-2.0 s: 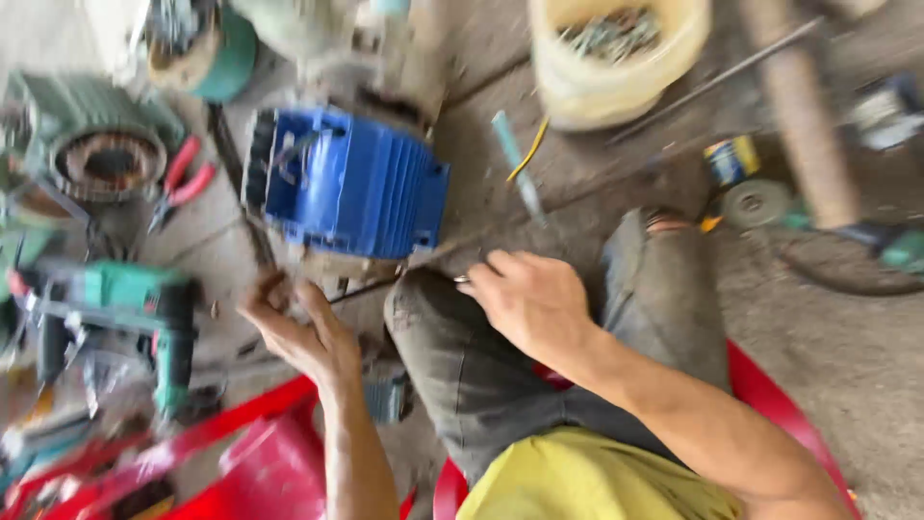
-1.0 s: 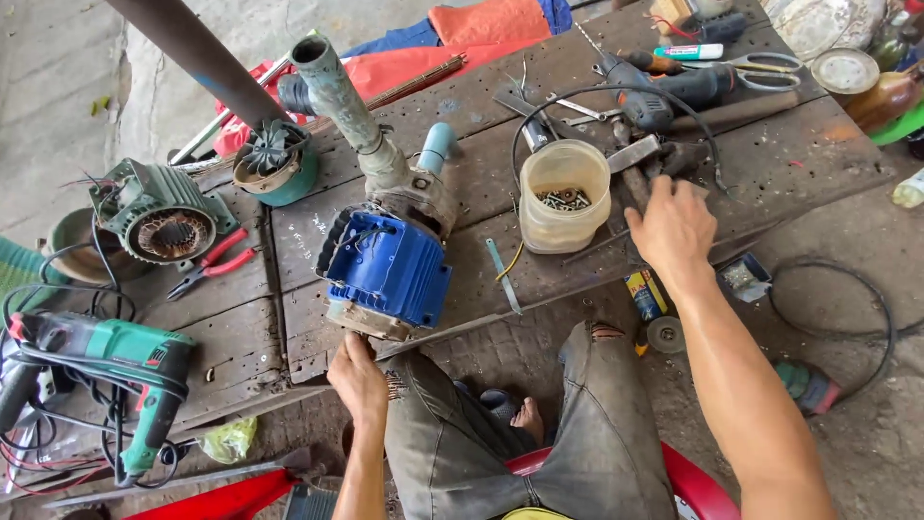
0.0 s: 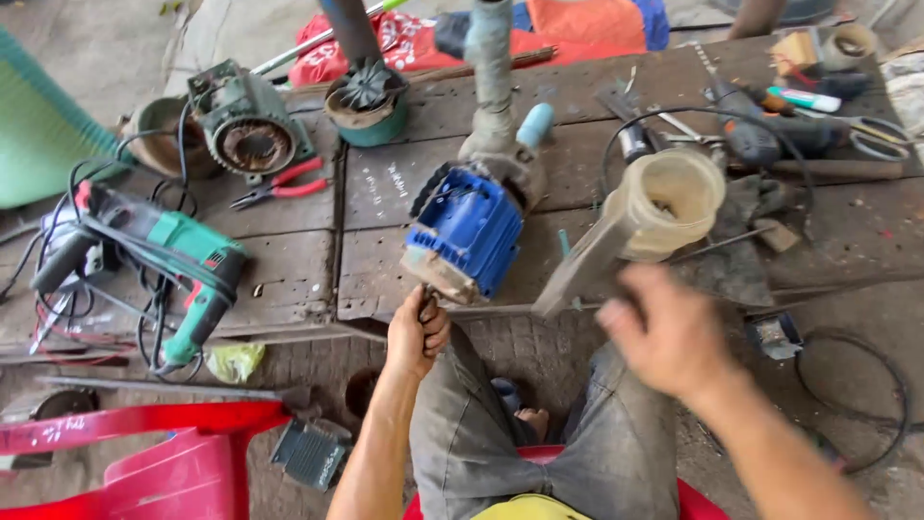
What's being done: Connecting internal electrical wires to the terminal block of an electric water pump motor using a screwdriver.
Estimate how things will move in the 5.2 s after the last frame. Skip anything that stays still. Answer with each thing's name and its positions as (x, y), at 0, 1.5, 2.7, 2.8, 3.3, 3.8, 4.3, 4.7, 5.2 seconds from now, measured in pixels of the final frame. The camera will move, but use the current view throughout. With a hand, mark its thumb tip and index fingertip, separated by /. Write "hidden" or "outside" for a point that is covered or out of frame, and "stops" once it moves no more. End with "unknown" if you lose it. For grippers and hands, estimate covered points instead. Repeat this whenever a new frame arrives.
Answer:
blue electric water pump with pipes: (474, 217) (474, 211) (488, 207) (496, 209) (519, 211) (503, 209) (501, 211) (510, 202) (496, 225)
wooden-handled hammer: (588, 260) (807, 261) (762, 215) stops
translucent plastic jar of screws: (664, 205) (664, 205) (647, 199) (649, 192) (776, 166) outside outside stops
black capacitor with red wires: (842, 85) (842, 85) (842, 85) (842, 85) (842, 85) (842, 85) (856, 87) (835, 36) (651, 154)
left hand: (418, 285)/(421, 318) (430, 289)/(426, 292) (582, 280)/(588, 302) (612, 280)/(608, 288) (509, 275)/(508, 255) (458, 176)/(432, 138) (454, 183)/(441, 167) (463, 173)/(448, 150) (448, 205)/(423, 193)
right hand: (612, 297)/(620, 269) (785, 211)/(833, 191) (653, 232)/(669, 211) (658, 233)/(670, 202) (766, 216)/(809, 173) (918, 210)/outside (779, 92)/(782, 73) outside (672, 43)/(666, 46)

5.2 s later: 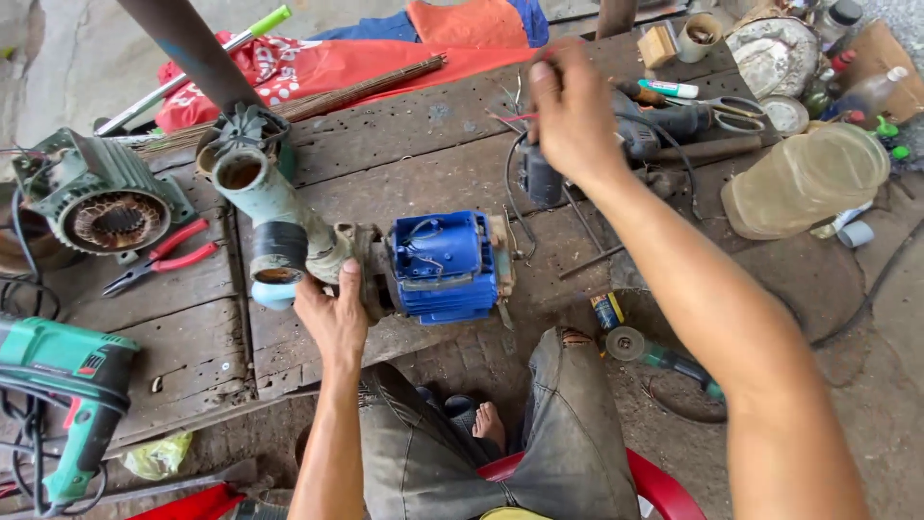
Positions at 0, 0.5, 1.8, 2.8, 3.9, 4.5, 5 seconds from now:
black capacitor with red wires: (541, 175) (480, 195) (461, 192) stops
black power cable: (635, 118) (635, 118) (631, 438) (506, 430) (410, 394) (414, 342) (517, 422)
left hand: (350, 261)/(323, 249) (354, 267)/(300, 246) (530, 503)/(527, 509) (508, 441)/(510, 445) (413, 403)/(428, 401) (421, 359)/(426, 348) (510, 432)/(520, 450)
right hand: (535, 69)/(531, 72) (483, 152)/(484, 156) (761, 322)/(718, 332) (506, 423)/(523, 426) (446, 298)/(433, 278) (428, 221)/(421, 194) (508, 401)/(489, 404)

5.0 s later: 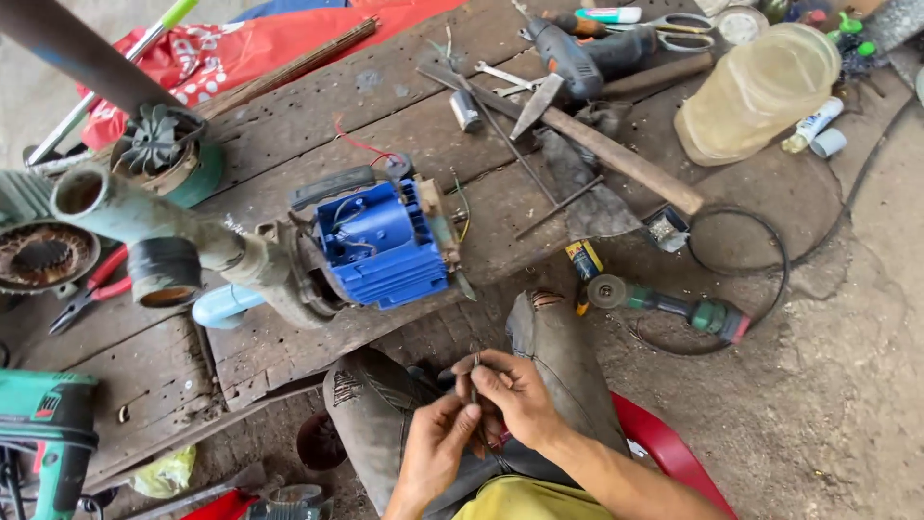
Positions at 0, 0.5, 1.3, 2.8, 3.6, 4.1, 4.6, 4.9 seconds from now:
black power cable: (475, 397) (462, 396) (435, 405) (402, 308) (371, 292) (362, 290) (355, 245) (365, 232)
left hand: (477, 406)/(491, 420) (470, 405)/(470, 397) (413, 368)/(422, 415) (353, 241)/(356, 252) (337, 228)/(342, 241) (338, 216)/(343, 223) (338, 252)/(337, 239) (368, 242)/(356, 228)
right hand: (469, 375)/(453, 381) (487, 397)/(457, 373) (463, 411)/(462, 407) (388, 289)/(377, 299) (370, 305)/(373, 295) (369, 224)/(360, 216) (381, 226)/(383, 216) (382, 218)/(384, 214)

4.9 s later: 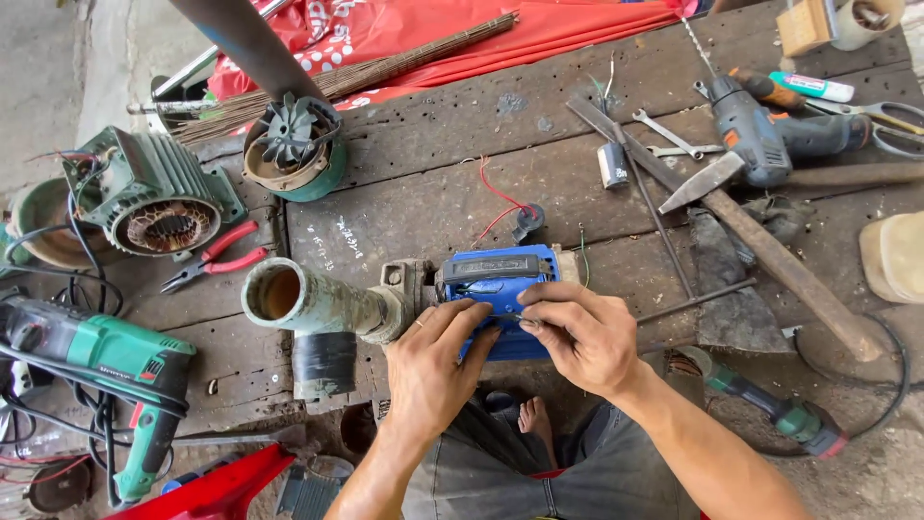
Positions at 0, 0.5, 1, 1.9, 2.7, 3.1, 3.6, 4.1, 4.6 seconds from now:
black power cable: (498, 319) (495, 299) (511, 318) (531, 292) (496, 365) (525, 370) (514, 363) (511, 348) (524, 358)
left hand: (495, 324)/(485, 304) (485, 302)/(482, 303) (504, 315)/(492, 306) (493, 308)/(495, 300) (516, 374)/(520, 343) (517, 375)/(518, 346) (504, 366)/(514, 336) (509, 350)/(505, 330) (523, 385)/(508, 344)
right hand: (527, 317)/(527, 310) (517, 322)/(510, 307) (535, 312)/(538, 306) (605, 313)/(626, 327) (515, 361)/(517, 367) (517, 343)/(527, 345) (540, 337)/(536, 337) (525, 352)/(525, 341) (511, 370)/(502, 367)

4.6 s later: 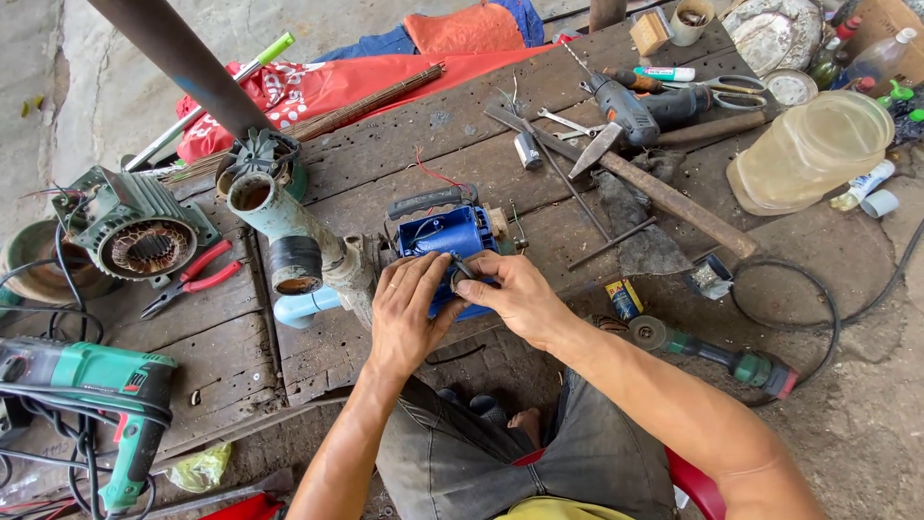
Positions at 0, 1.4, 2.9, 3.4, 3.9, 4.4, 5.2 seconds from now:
black power cable: (465, 270) (446, 270) (442, 271) (457, 276) (461, 271) (460, 287) (459, 287)
left hand: (469, 295)/(449, 257) (443, 275)/(439, 253) (451, 282)/(445, 251) (470, 289)/(457, 258) (471, 284)/(456, 260) (450, 268)/(455, 268) (442, 270)/(444, 271)
right hand: (455, 279)/(450, 285) (449, 271)/(445, 253) (453, 259)/(479, 276) (464, 273)/(483, 303) (465, 276)/(499, 303) (473, 295)/(500, 323) (450, 290)/(468, 286)

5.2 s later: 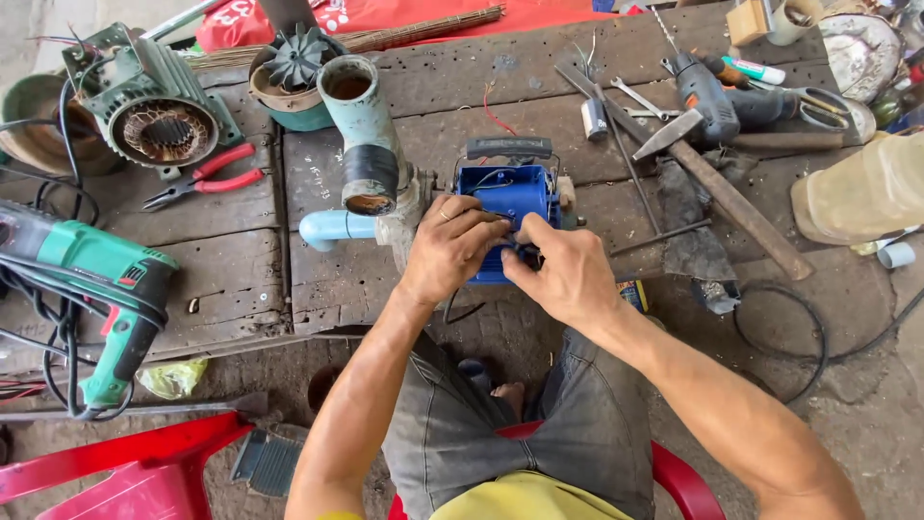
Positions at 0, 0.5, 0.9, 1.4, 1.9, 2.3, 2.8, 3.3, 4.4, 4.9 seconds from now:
black power cable: (517, 248) (526, 255) (541, 243) (543, 237) (539, 247) (541, 243) (528, 252) (546, 243) (525, 275) (524, 247)
left hand: (505, 226)/(506, 228) (512, 232)/(512, 223) (548, 264)/(540, 218) (556, 258)/(546, 223) (551, 260)/(544, 234) (545, 258)/(541, 243) (554, 263)/(520, 267) (509, 250)/(538, 233) (513, 227)/(499, 235) (535, 211)/(514, 214)
right hand: (504, 250)/(526, 250) (537, 276)/(534, 247) (551, 262)/(542, 227) (566, 228)/(549, 232) (559, 234)/(539, 243) (577, 235)/(548, 245) (553, 229)/(534, 250) (548, 283)/(550, 233) (512, 268)/(523, 274) (522, 245)/(540, 240)

